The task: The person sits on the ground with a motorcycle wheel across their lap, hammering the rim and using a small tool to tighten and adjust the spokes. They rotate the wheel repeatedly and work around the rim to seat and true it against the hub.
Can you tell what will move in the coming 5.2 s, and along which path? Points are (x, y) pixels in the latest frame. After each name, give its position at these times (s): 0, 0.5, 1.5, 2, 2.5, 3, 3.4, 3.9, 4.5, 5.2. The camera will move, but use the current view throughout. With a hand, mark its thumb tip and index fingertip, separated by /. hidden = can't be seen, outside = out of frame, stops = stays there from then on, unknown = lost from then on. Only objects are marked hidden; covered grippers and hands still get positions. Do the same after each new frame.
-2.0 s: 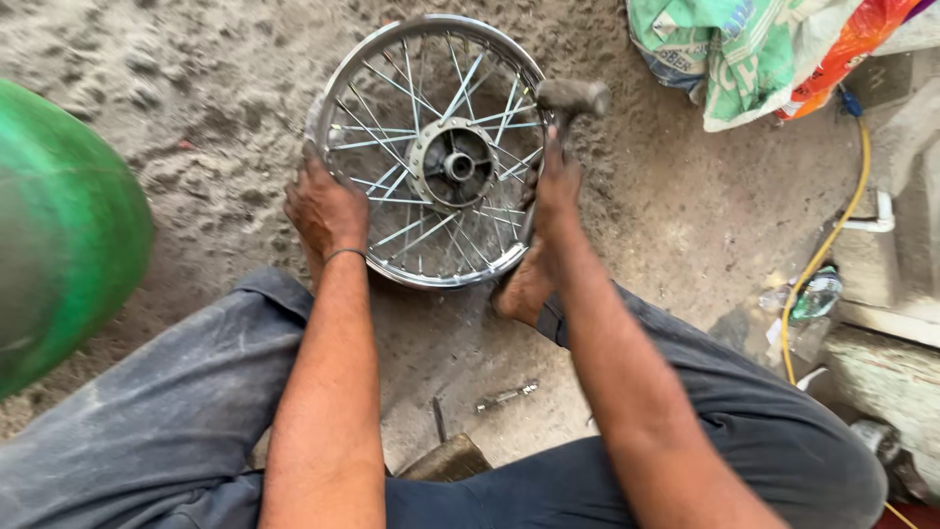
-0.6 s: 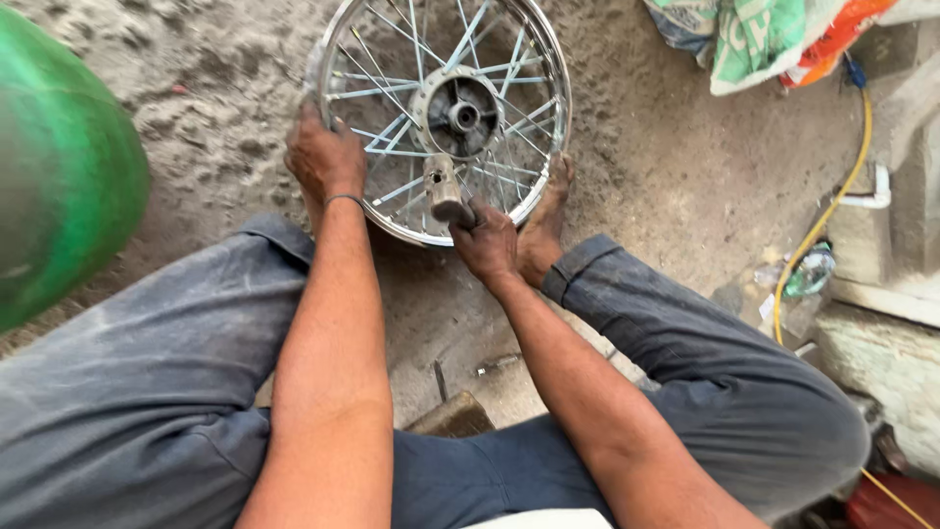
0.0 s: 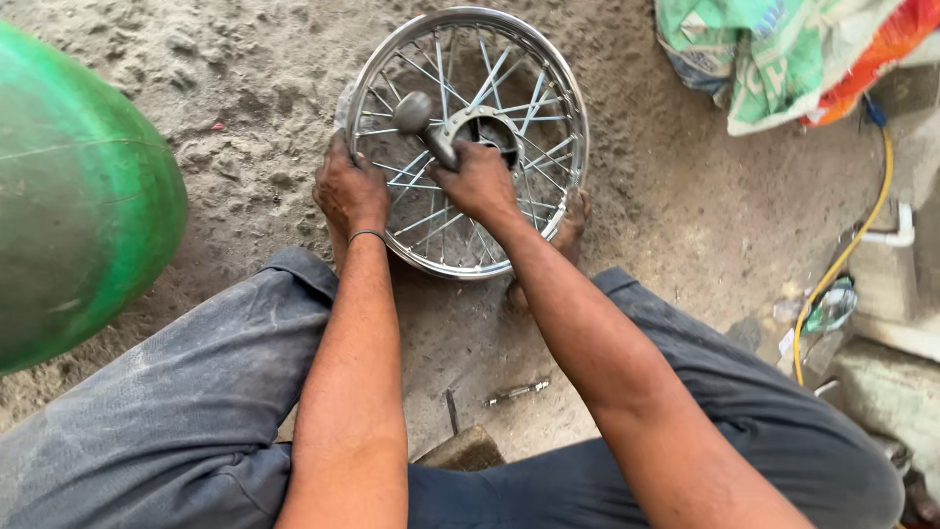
chrome spoked motorcycle wheel: (466, 143) (464, 148) (462, 151) (560, 184) (455, 158) stops
metal hammer: (430, 134) (519, 114) outside outside (824, 337) (604, 163) (506, 87) (556, 166) (553, 232) (466, 250)
left hand: (361, 153)/(341, 127) (356, 160)/(336, 138) (487, 256)/(485, 256) (533, 96)/(508, 102) (381, 131)/(335, 113) (344, 132)/(339, 114) (344, 129)/(343, 116) (342, 135)/(338, 119) (342, 128)/(341, 107) (346, 130)/(342, 110)
right hand: (431, 172)/(451, 158) (495, 110)/(507, 141) outside/(892, 373) (918, 374)/(869, 382) (780, 336)/(766, 349) (584, 190)/(584, 207) (493, 113)/(505, 128) (546, 154)/(539, 178) (521, 236)/(532, 241) (459, 272)/(477, 259)

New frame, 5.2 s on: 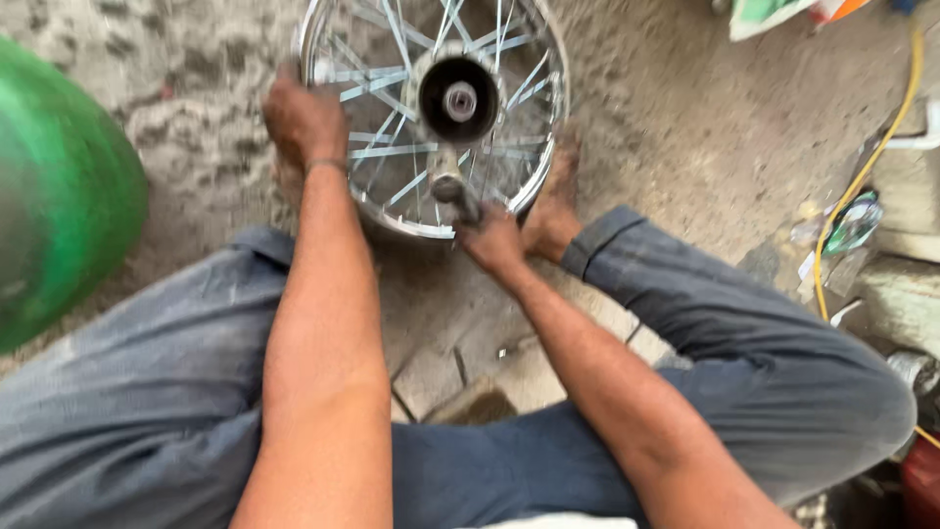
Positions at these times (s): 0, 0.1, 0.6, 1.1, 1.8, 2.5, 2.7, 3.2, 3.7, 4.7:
chrome spoked motorcycle wheel: (436, 97) (436, 97) (438, 96) (439, 88) (433, 91) (429, 90) (443, 79) (457, 54) (439, 107) (501, 164)
metal hammer: (458, 197) (456, 200) (423, 177) (397, 70) (518, 62) (604, 156) (597, 160) stops
left hand: (313, 75)/(304, 52) (311, 73)/(297, 44) (308, 81)/(296, 52) (309, 86)/(300, 61) (306, 97)/(298, 73) (309, 61)/(291, 76) outside/(313, 41) outside outside/(317, 11) (553, 73)/(500, 30)
right hand: (454, 222)/(472, 207) (459, 226)/(483, 220) (434, 206)/(444, 200) (399, 90)/(427, 111) (505, 49)/(505, 95) (589, 141)/(613, 136) (553, 49)/(565, 49) (481, 18)/outside (463, 81)/(476, 60) (542, 101)/(495, 132)

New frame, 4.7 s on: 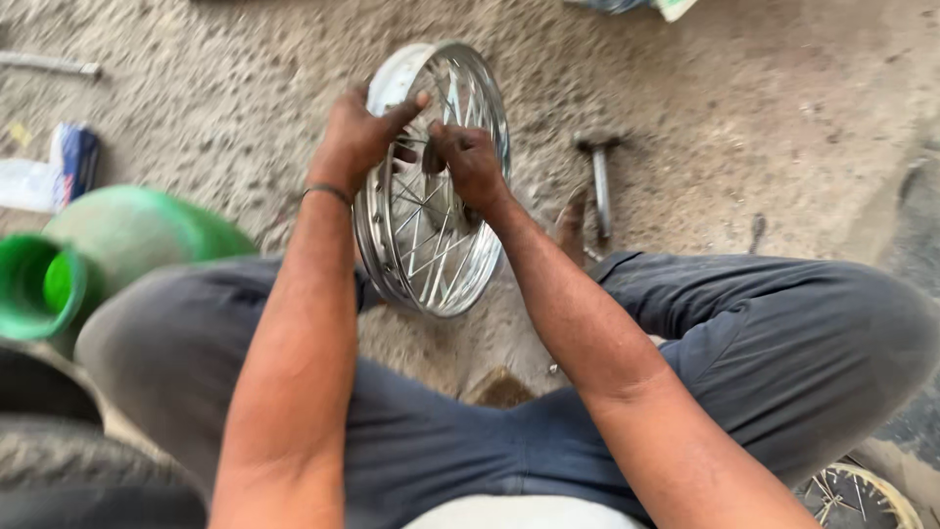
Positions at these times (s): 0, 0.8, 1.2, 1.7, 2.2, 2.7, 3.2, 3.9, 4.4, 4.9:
chrome spoked motorcycle wheel: (433, 179) (389, 229) (383, 230) (379, 227) (384, 232) (436, 208) (467, 175) (460, 133) (454, 137) (419, 187)
small metal spoke wrench: (570, 351) (570, 351) (570, 351) (570, 351) (570, 351) (570, 351) (570, 351) (570, 351) (570, 351) (584, 309)
left hand: (419, 107)/(395, 101) (293, 188)/(301, 231) (293, 192)/(295, 240) (288, 197)/(298, 236) (321, 206)/(299, 230) (346, 189)/(372, 176) (451, 207)/(430, 155) (445, 165)/(429, 136) (435, 182)/(449, 219) (386, 257)/(362, 233)
right hand: (435, 127)/(433, 164) (366, 204)/(385, 197) (357, 213)/(378, 201) (351, 220)/(375, 191) (443, 159)/(462, 160) (486, 175)/(464, 181) (462, 183)/(452, 184) (498, 182)/(492, 193) (718, 141)/(712, 144) (829, 322)/(843, 319)

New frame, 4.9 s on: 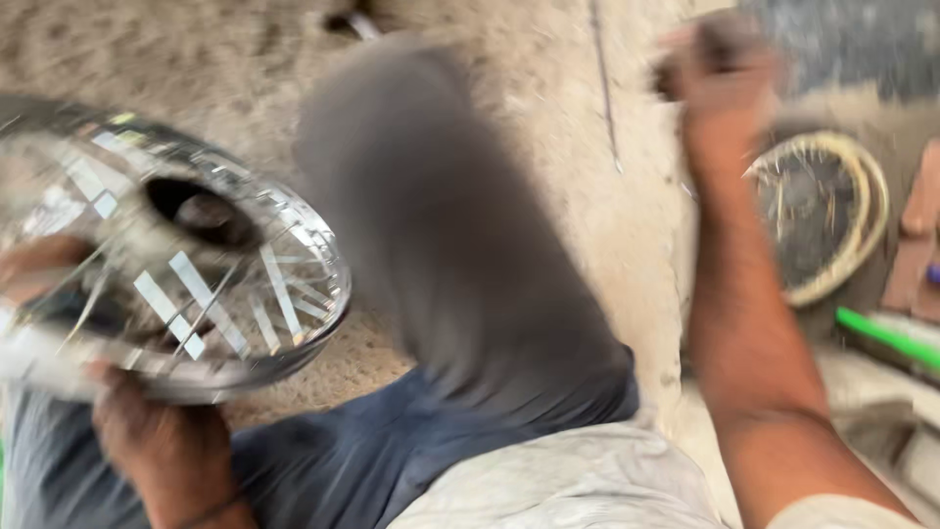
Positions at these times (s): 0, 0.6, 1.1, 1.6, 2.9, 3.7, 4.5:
chrome spoked motorcycle wheel: (154, 247) (115, 284) (237, 277) (280, 264) (215, 279) (207, 290) (207, 287)
small metal spoke wrench: (456, 207) (436, 139) (532, 137) (741, 132) outside (134, 354) (130, 360)
left hand: (193, 350)/(145, 348) (117, 419)/(176, 379) (234, 284)/(257, 288) (282, 226)/(289, 229) (121, 347)/(172, 324) (83, 387)/(126, 381) (84, 393)/(127, 387)
right hand: (681, 55)/(693, 41) (455, 157)/(445, 138) (503, 162)/(506, 162) (771, 18)/(730, 47) (255, 83)/(299, 133) (174, 365)/(165, 353) (173, 367)/(161, 350)

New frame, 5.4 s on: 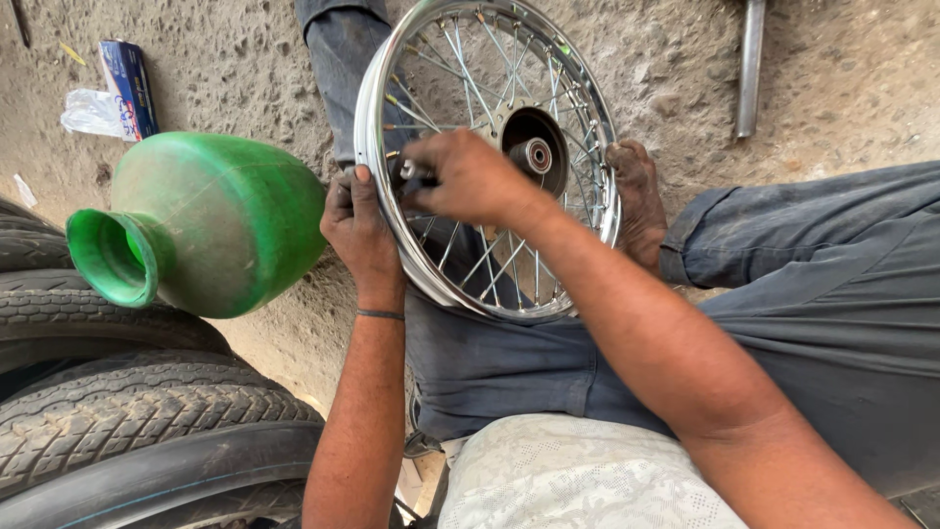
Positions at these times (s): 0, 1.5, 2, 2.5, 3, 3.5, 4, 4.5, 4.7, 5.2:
small metal spoke wrench: (411, 172) (417, 201) (409, 198) (410, 202) (412, 201) (412, 189) (449, 164) (438, 150) (433, 140) (455, 223)
left hand: (360, 171)/(380, 185) (359, 167)/(379, 188) (356, 170)/(377, 186) (356, 167)/(375, 190) (355, 164)/(375, 190) (362, 165)/(380, 189) (385, 201)/(425, 192) (397, 199)/(431, 171) (405, 192)/(436, 172) (397, 210)/(440, 186)
right hand: (409, 196)/(412, 178) (429, 217)/(424, 198) (425, 216)/(414, 183) (419, 217)/(417, 197) (418, 220)/(417, 195) (415, 208)/(417, 181) (439, 152)/(442, 167) (424, 146)/(446, 128) (424, 139)/(448, 116) (454, 237)/(468, 222)

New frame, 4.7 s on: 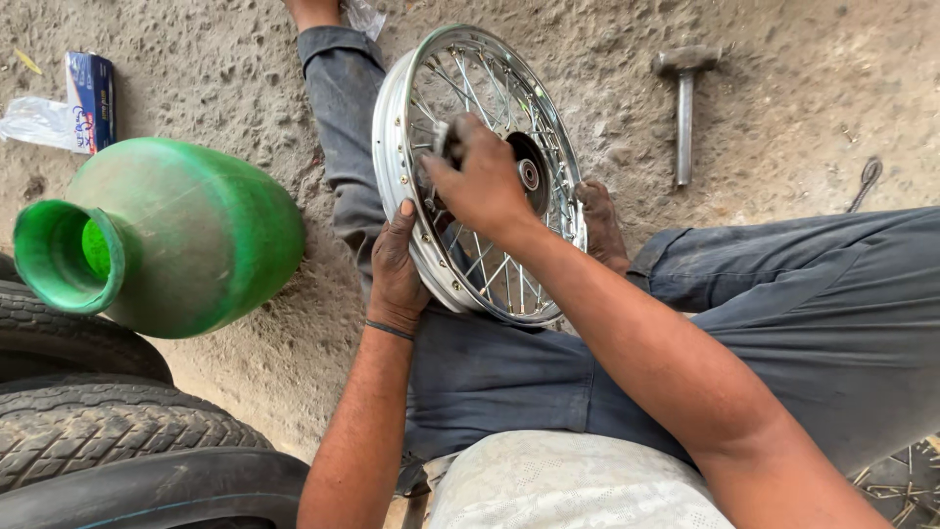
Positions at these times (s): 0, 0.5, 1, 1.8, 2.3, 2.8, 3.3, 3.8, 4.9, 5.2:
chrome spoked motorcycle wheel: (480, 175) (477, 181) (480, 178) (473, 187) (477, 187) (476, 188) (485, 183) (638, 186) (658, 188) (658, 188)
small metal spoke wrench: (436, 159) (454, 232) (446, 247) (456, 192) (450, 185) (470, 157) (538, 158) (826, 68) (877, 130) (878, 127)
left hand: (403, 206)/(431, 192) (399, 218)/(439, 200) (400, 221)/(436, 209) (408, 194)/(440, 191) (411, 195)/(444, 190) (411, 195)/(439, 188) (445, 196)/(463, 190) (729, 186)/(731, 196) (790, 218)/(798, 226) (790, 216)/(793, 224)
right hand: (429, 156)/(452, 138) (453, 245)/(465, 233) (451, 252)/(458, 243) (438, 188)/(445, 173) (427, 184)/(437, 180) (447, 170)/(464, 174) (538, 176)/(530, 138) (802, 53)/(811, 53) (861, 125)/(835, 143) (860, 123)/(833, 142)

